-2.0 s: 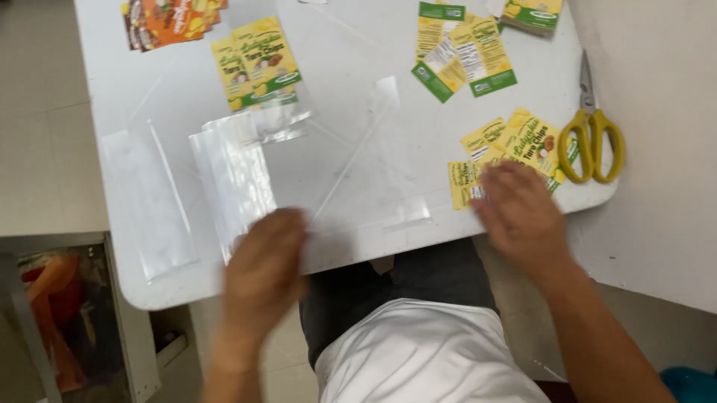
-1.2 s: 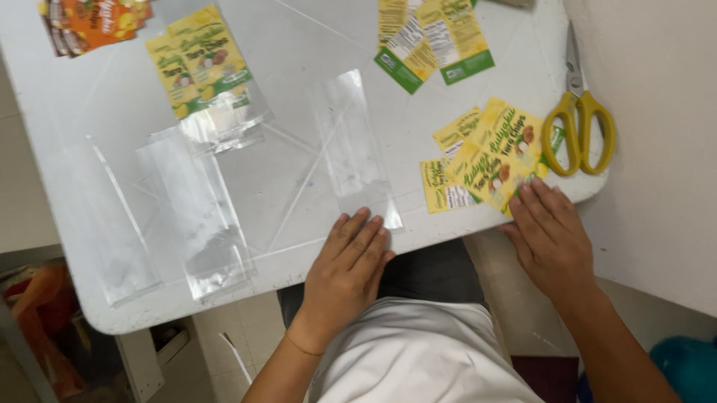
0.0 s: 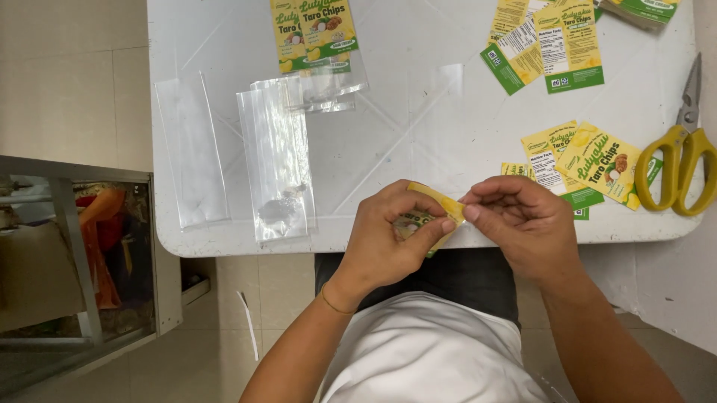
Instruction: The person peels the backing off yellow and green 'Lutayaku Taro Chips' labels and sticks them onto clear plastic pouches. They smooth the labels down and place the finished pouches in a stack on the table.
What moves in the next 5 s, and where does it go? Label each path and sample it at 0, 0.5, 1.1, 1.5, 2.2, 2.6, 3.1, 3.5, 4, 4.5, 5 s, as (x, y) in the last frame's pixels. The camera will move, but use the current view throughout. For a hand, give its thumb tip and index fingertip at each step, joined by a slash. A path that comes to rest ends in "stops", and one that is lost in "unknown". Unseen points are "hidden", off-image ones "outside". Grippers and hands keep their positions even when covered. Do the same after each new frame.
yellow and green Taro Chips label: (431, 217) (428, 221) (428, 214) (428, 213) (432, 213) (433, 209) (432, 208) (434, 187) (431, 168) (429, 172) (436, 173)
left hand: (453, 223)/(445, 216) (454, 217)/(438, 222) (456, 214)/(437, 221) (455, 213)/(435, 221) (459, 206)/(440, 218) (458, 201)/(442, 215) (459, 200)/(442, 212) (459, 187)/(440, 179) (461, 191)/(469, 191) (460, 194)/(466, 199) (462, 199)/(464, 207)
right hand: (468, 211)/(474, 188) (473, 222)/(480, 201) (470, 222)/(483, 199) (469, 221)/(486, 203) (472, 214)/(491, 198) (473, 211)/(490, 195) (477, 206)/(495, 191) (484, 199)/(517, 178) (479, 188)/(509, 170) (478, 191)/(497, 177) (481, 202)/(504, 186)

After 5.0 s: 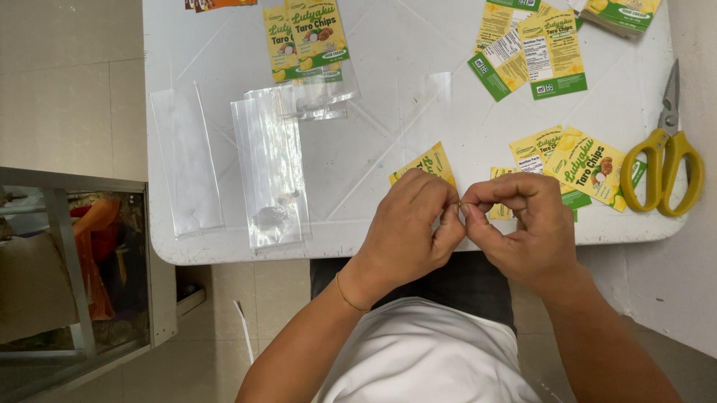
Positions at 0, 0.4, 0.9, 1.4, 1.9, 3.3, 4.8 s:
yellow and green Taro Chips label: (426, 177) (423, 179) (422, 177) (425, 175) (425, 175) (455, 184) (443, 212)
left hand: (450, 202)/(453, 209) (449, 206)/(451, 214) (446, 207)/(447, 214) (450, 212)/(452, 215) (451, 210)/(451, 214) (460, 218)/(456, 224) (434, 193)/(428, 195)
right hand: (470, 205)/(492, 189) (468, 211)/(498, 189) (468, 210)/(491, 189) (470, 213)/(496, 192) (469, 213)/(500, 195) (477, 221)/(506, 196) (450, 211)/(446, 214)

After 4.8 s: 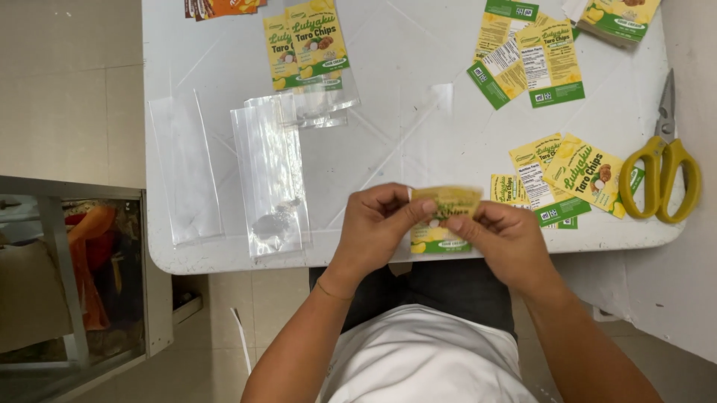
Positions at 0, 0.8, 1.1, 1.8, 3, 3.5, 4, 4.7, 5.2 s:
yellow and green Taro Chips label: (444, 219) (428, 158) (428, 154) (425, 152) (423, 155) stops
left hand: (435, 201)/(429, 203) (413, 169)/(396, 125) (421, 182)/(411, 164) (420, 181)/(410, 162) (419, 181)/(419, 170) (417, 180)/(423, 164) (416, 182)/(422, 167) stops
right hand: (451, 218)/(447, 222) (446, 184)/(469, 174) (449, 180)/(470, 174) (456, 181)/(473, 176) (454, 183)/(471, 178) (453, 183)/(472, 178) (453, 182)/(472, 177) (431, 145)/(460, 131) (435, 122)/(467, 117)

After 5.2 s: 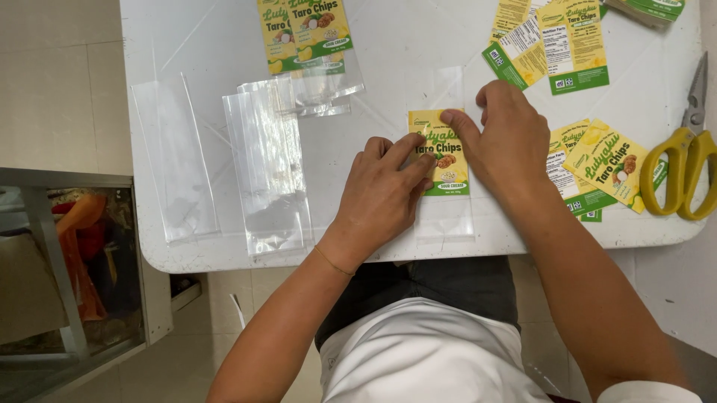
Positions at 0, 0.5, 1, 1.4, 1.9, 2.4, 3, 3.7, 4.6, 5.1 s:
yellow and green Taro Chips label: (439, 152) (445, 155) (450, 139) (442, 157) (444, 165) (424, 183) (294, 12) (314, 32) stops
clear plastic pouch: (440, 153) (440, 153) (440, 153) (440, 153) (441, 167) (422, 187) (297, 15) (315, 36) stops
white label backing paper: hidden hidden (441, 160) (376, 290) (365, 133) hidden hidden hidden hidden hidden
yellow and green Taro Chips label: (616, 166) (616, 166) (616, 166) (616, 166) (616, 166) (616, 166) (616, 166) (610, 169) (588, 219) (594, 237)
clear plastic pouch: (271, 167) (271, 167) (271, 167) (271, 167) (271, 167) (271, 167) (274, 179) (401, 180) (446, 162) (442, 162)
left hand: (425, 179)/(432, 162) (392, 163)/(410, 136) (432, 164)/(389, 90) (363, 290)/(338, 263) (346, 144)/(338, 117) (340, 17)/outside (303, 271)/(284, 236) (391, 250)/(427, 218) (472, 253)/(458, 220) (476, 249)/(458, 223)
right hand: (449, 110)/(483, 105) (461, 122)/(447, 122) (450, 129)/(443, 120) (410, 185)/(446, 130) (406, 282)/(425, 207) (427, 261)/(416, 230) (298, 109)/(299, 54) (600, 195)/(618, 179) (594, 258)/(618, 236) (643, 259)/(630, 255)

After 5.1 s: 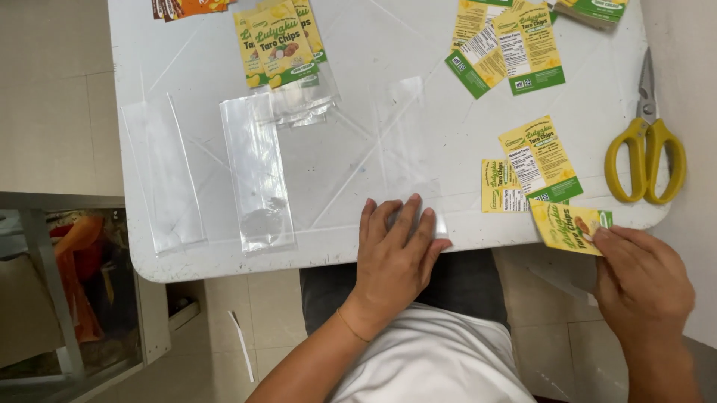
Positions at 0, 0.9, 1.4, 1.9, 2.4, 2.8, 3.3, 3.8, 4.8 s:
yellow and green Taro Chips label: (571, 227) (426, 231) (410, 240) (412, 239) (412, 234) stops
left hand: (448, 238)/(429, 214) (436, 233)/(437, 224) (435, 229)/(421, 237) (436, 229)/(420, 237) (439, 223)/(422, 232) stops
right hand: (612, 241)/(599, 238) (447, 229)/(450, 201) (454, 234)/(457, 207) (453, 232)/(466, 211) (453, 229)/(469, 212) stops

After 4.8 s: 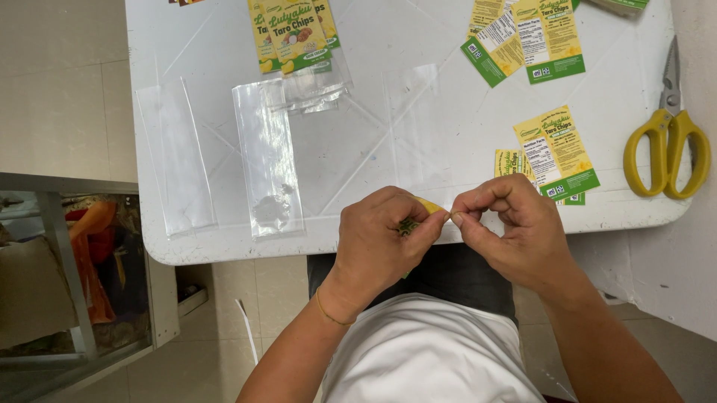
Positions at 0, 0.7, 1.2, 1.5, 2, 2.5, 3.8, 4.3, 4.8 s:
yellow and green Taro Chips label: (418, 225) (419, 217) (417, 216) (417, 217) (417, 217) (416, 217) (418, 215) (421, 210) (418, 209)
left hand: (443, 213)/(425, 225) (448, 208)/(431, 214) (447, 209)/(427, 216) (446, 209)/(427, 216) (445, 209)/(426, 217) (443, 210)/(427, 218) (446, 210)/(428, 214) (450, 208)/(435, 206) (449, 209)/(430, 206)
right hand: (458, 219)/(474, 206) (464, 214)/(487, 200) stops

